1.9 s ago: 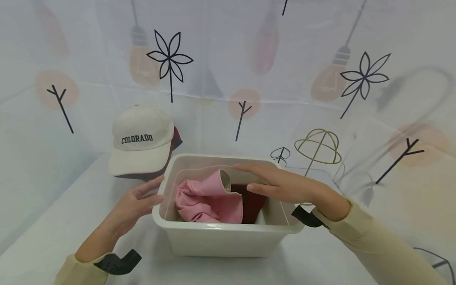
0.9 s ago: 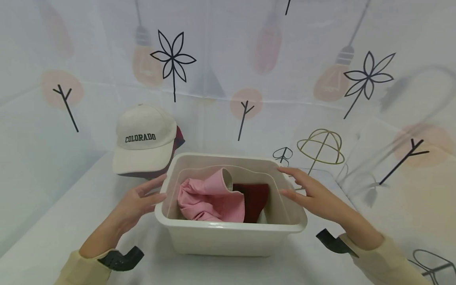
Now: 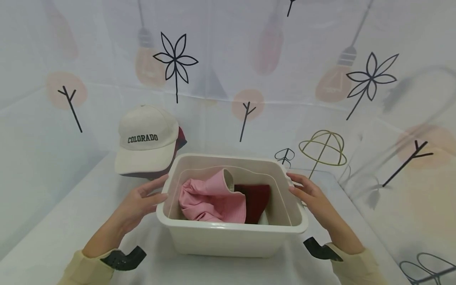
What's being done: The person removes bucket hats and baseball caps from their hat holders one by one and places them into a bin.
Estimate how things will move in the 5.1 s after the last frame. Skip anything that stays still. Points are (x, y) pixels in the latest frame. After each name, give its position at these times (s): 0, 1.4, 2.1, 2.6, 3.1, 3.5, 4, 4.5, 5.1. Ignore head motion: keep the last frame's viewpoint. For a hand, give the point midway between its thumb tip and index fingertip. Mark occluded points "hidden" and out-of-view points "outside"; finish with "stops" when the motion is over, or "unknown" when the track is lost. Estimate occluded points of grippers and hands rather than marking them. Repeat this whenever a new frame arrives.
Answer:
left hand: (173, 185) (153, 176) (138, 156) (133, 142) (127, 130) (127, 125) (135, 124) (137, 125) (130, 123)

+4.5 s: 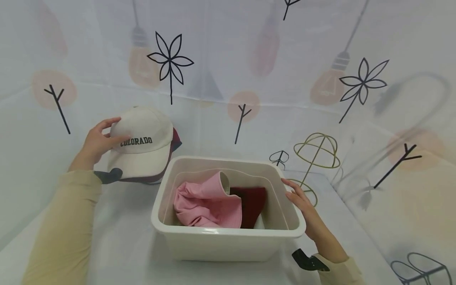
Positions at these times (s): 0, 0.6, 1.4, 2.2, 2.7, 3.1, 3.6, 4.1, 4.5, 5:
white Colorado baseball cap: (141, 142) (142, 145) (142, 145) (141, 130) (142, 116) (146, 113) (159, 111) (172, 114) (185, 121) (200, 131)
left hand: (130, 126) (122, 124) (119, 122) (119, 102) (114, 85) (119, 80) (134, 77) (148, 78) (160, 83) (179, 90)

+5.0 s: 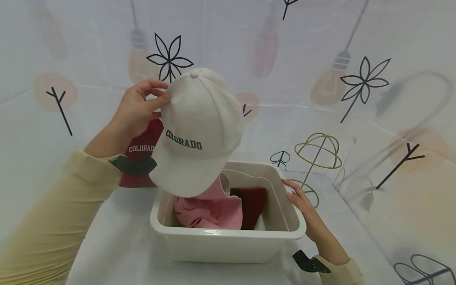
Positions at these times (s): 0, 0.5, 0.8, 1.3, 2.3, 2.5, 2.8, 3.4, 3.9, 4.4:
white Colorado baseball cap: (198, 132) (211, 145) (219, 153) (225, 169) (231, 195) (228, 198) (228, 202) (229, 204) (228, 212) (229, 217)
left hand: (177, 91) (195, 104) (205, 111) (217, 130) (232, 162) (232, 167) (234, 172) (235, 195) (244, 207) (246, 212)

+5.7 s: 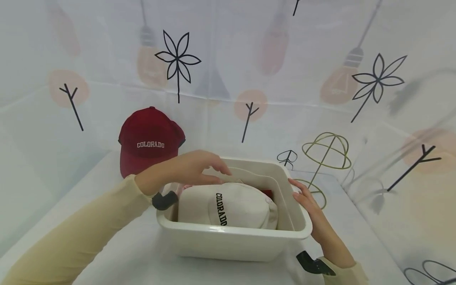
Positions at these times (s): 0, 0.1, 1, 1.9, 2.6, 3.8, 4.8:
left hand: (231, 180) (227, 178) (176, 155) (147, 143) (139, 130) (140, 132) (130, 128)

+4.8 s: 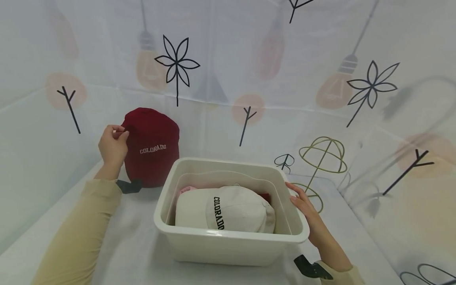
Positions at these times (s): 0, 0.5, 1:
dark red Colorado baseball cap: (151, 147) (147, 132) (143, 119)
left hand: (128, 131) (121, 114) (110, 97)

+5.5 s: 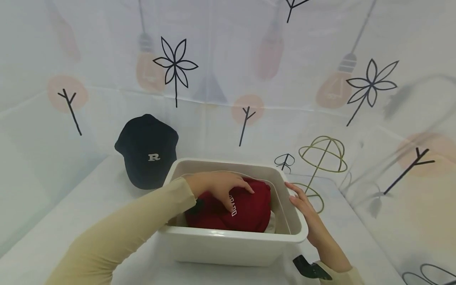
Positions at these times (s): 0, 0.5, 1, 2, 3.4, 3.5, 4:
left hand: (250, 204) (253, 212) (246, 203) (213, 169) (145, 153) (143, 153) (133, 146)

